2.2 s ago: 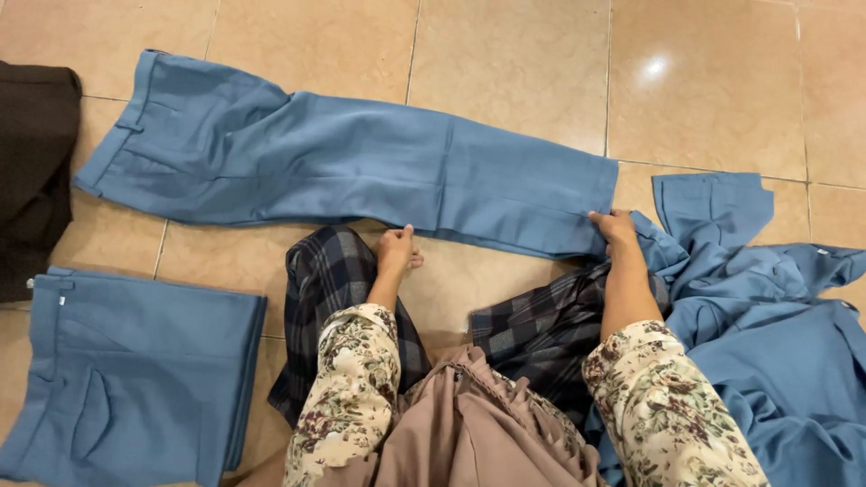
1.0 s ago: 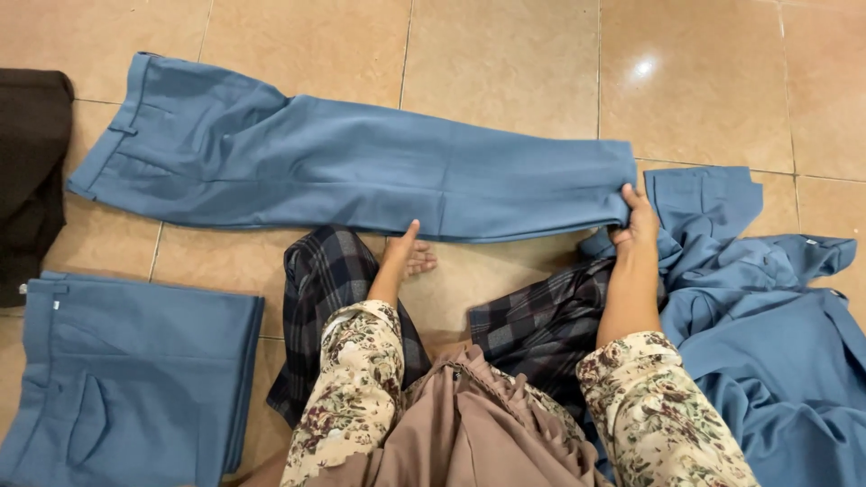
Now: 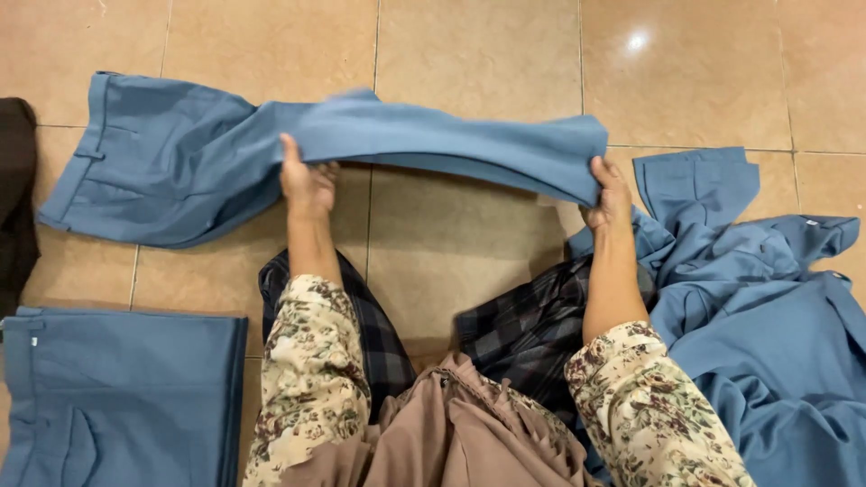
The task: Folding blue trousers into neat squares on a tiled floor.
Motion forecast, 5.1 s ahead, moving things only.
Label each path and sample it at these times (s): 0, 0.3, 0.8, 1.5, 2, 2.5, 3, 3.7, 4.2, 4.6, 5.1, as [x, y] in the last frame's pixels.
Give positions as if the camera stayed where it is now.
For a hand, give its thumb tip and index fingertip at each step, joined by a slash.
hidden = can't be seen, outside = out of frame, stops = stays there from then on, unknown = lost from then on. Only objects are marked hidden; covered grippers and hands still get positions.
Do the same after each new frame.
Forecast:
blue trousers: [325, 138] [320, 162] [318, 177] [314, 182] [312, 179] [307, 180] [312, 180] [312, 173] stops
left hand: [286, 130]/[299, 145] [287, 190]/[293, 207] [318, 225]/[307, 240] [452, 207]/[439, 172] [390, 189]/[375, 166] [431, 182]/[423, 155] [454, 217]/[445, 186] [397, 248]/[397, 231] [389, 229]/[383, 224] [391, 234]/[385, 231] [389, 247]/[384, 242]
right hand: [592, 156]/[598, 151] [558, 188]/[567, 179] [562, 194]/[569, 185] [500, 195]/[505, 163] [512, 182]/[529, 160] [491, 179]/[504, 154] [461, 216]/[459, 182] [553, 212]/[569, 191] [563, 210]/[576, 204] [573, 205]/[579, 198] [577, 212]/[585, 199]

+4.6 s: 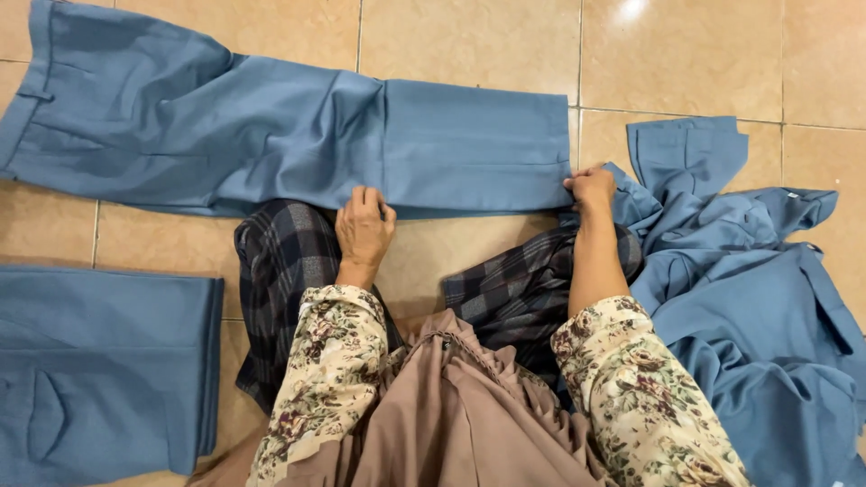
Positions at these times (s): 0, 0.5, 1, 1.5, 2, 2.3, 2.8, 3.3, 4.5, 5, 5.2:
blue trousers: [298, 135] [295, 135] [294, 141] [296, 143] [299, 140] [304, 144] [316, 144] [386, 152] [366, 136] stops
left hand: [384, 207]/[378, 204] [378, 220]/[373, 214] [447, 197]/[437, 168] [458, 203]/[454, 170] [444, 201]/[442, 169] [403, 196]/[389, 167] [422, 192]/[402, 166] [484, 215]/[479, 182] [377, 213]/[376, 202] [439, 178]/[436, 149] [360, 146]/[341, 117]
right hand: [568, 184]/[574, 177] [571, 191]/[578, 178] [472, 198]/[472, 170] [477, 197]/[469, 172] [484, 190]/[480, 169] [551, 175]/[576, 161] [577, 144]/[603, 141] [678, 177]/[692, 173] [462, 207]/[458, 189] [448, 179]/[447, 151] [446, 182]/[447, 153]

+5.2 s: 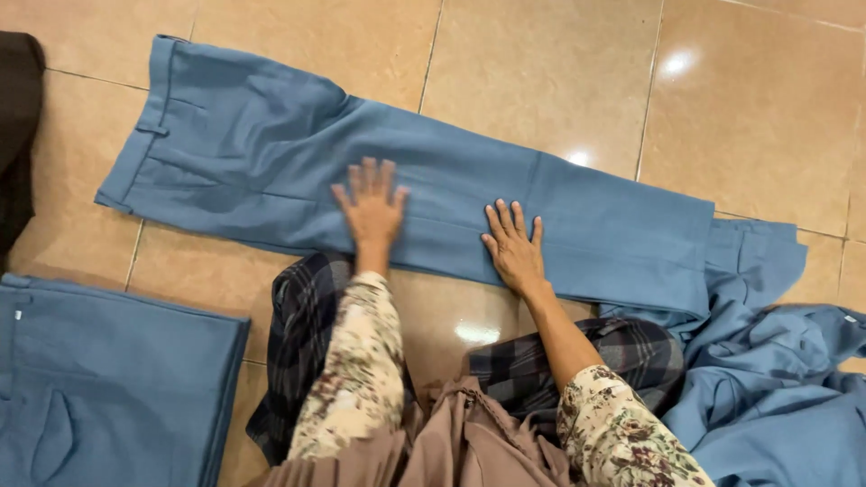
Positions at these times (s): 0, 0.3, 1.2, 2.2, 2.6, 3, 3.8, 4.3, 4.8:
blue trousers: [409, 187] [417, 192] [416, 190] [413, 188] [415, 189] [435, 193] [409, 193] [384, 183] [384, 187]
left hand: [405, 195]/[392, 167] [411, 182]/[391, 151] [481, 251]/[480, 220] [507, 287]/[514, 255] [508, 288]/[511, 256] [519, 290]/[524, 257] [430, 204]/[452, 207] [410, 219]/[399, 204] [403, 227]/[384, 214]
right hand: [485, 237]/[488, 209] [483, 236]/[487, 208] [484, 238]/[487, 209] [667, 248]/[688, 242] [683, 245]/[697, 248] [747, 244]/[739, 227] [493, 228]/[500, 195] [564, 215]/[567, 201] [562, 220]/[572, 217]

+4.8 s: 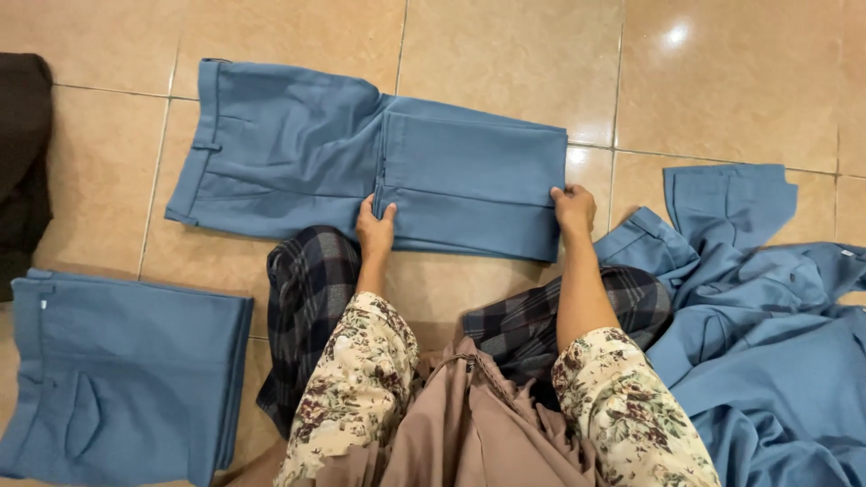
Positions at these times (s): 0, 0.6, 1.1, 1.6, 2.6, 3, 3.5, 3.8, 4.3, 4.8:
blue trousers: [372, 168] [390, 169] [392, 167] [392, 170] [456, 176] [464, 176] [466, 159] [469, 163] [450, 159] [453, 163]
left hand: [394, 206]/[375, 195] [426, 215]/[411, 183] [451, 217]/[434, 185] [449, 221]/[431, 190] [476, 235]/[465, 201] [482, 229]/[483, 205] [455, 201]/[466, 186] [358, 103]/[348, 87] [284, 60]/[272, 69] [287, 146]/[269, 148]
right hand: [556, 189]/[567, 185] [554, 184]/[574, 165] [545, 182]/[565, 166] [550, 181]/[566, 166] [646, 194]/[663, 182] [580, 207]/[591, 187] [474, 203]/[481, 179] [472, 200]/[479, 176] [465, 195]/[473, 170] [462, 193]/[470, 168]

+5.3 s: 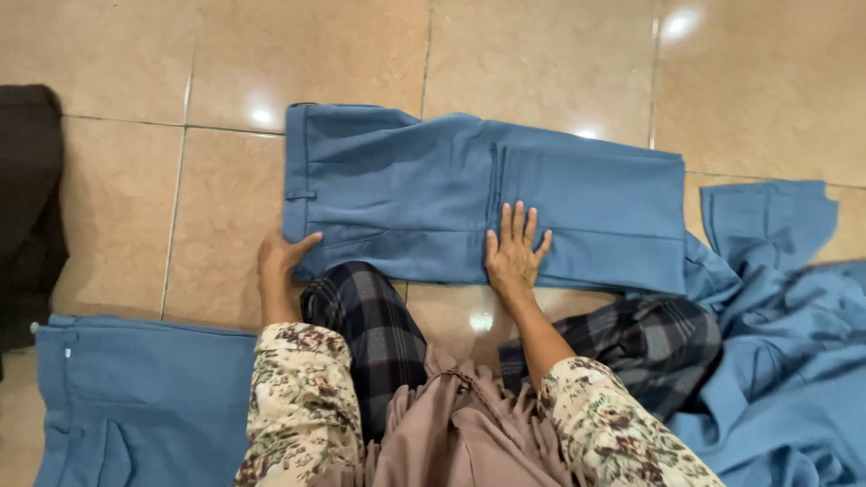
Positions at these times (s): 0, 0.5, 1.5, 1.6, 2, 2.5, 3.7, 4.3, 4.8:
blue trousers: [479, 203] [460, 204] [452, 200] [452, 198] [475, 204] [566, 211] [496, 214] [489, 207] [489, 206]
left hand: [317, 235]/[286, 241] [296, 229]/[265, 229] [503, 272]/[496, 236] [502, 272]/[492, 235] [511, 291]/[490, 237] [577, 306]/[570, 247] [455, 240]/[440, 239] [401, 215]/[390, 209] [414, 230]/[397, 224]
right hand: [489, 234]/[505, 207] [553, 228]/[552, 213] [636, 229]/[660, 221] [635, 227]/[657, 225] [694, 208]/[699, 198] [803, 226]/[773, 196] [568, 268]/[571, 243] [532, 272]/[535, 245] [507, 305]/[528, 248]

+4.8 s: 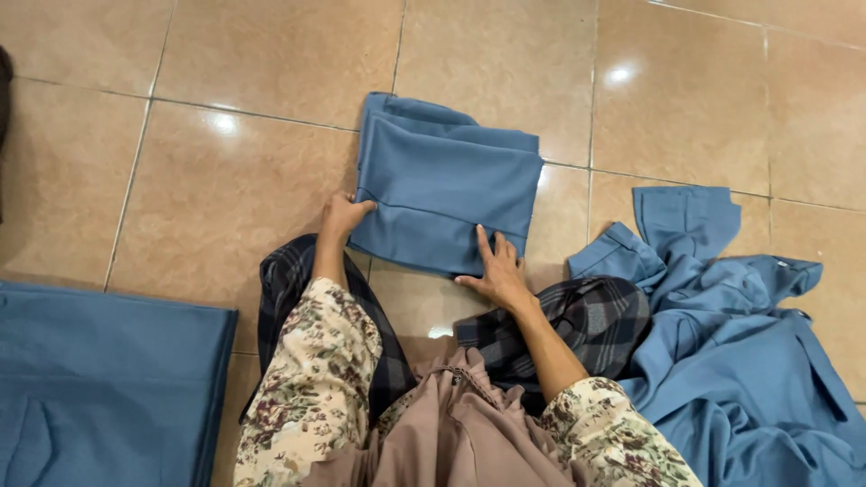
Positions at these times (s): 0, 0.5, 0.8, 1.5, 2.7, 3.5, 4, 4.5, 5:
blue trousers: [447, 187] [418, 197] [382, 190] [447, 165] [447, 167] [446, 168] [448, 160] [445, 164] [455, 176]
left hand: [374, 205]/[357, 201] [381, 205]/[370, 202] [409, 187]/[376, 160] [366, 213]/[372, 201] [391, 223]/[393, 223] [381, 217]/[377, 214] [371, 197]/[366, 197] [359, 190]/[358, 196] [393, 218]/[362, 212]
right hand: [459, 280]/[481, 228] [488, 275]/[475, 225] [478, 274]/[469, 261] [510, 238]/[523, 226] [519, 235]/[519, 236] [511, 237]/[515, 237] [532, 223]/[536, 224] [514, 234]/[522, 232] [544, 224]/[541, 236]

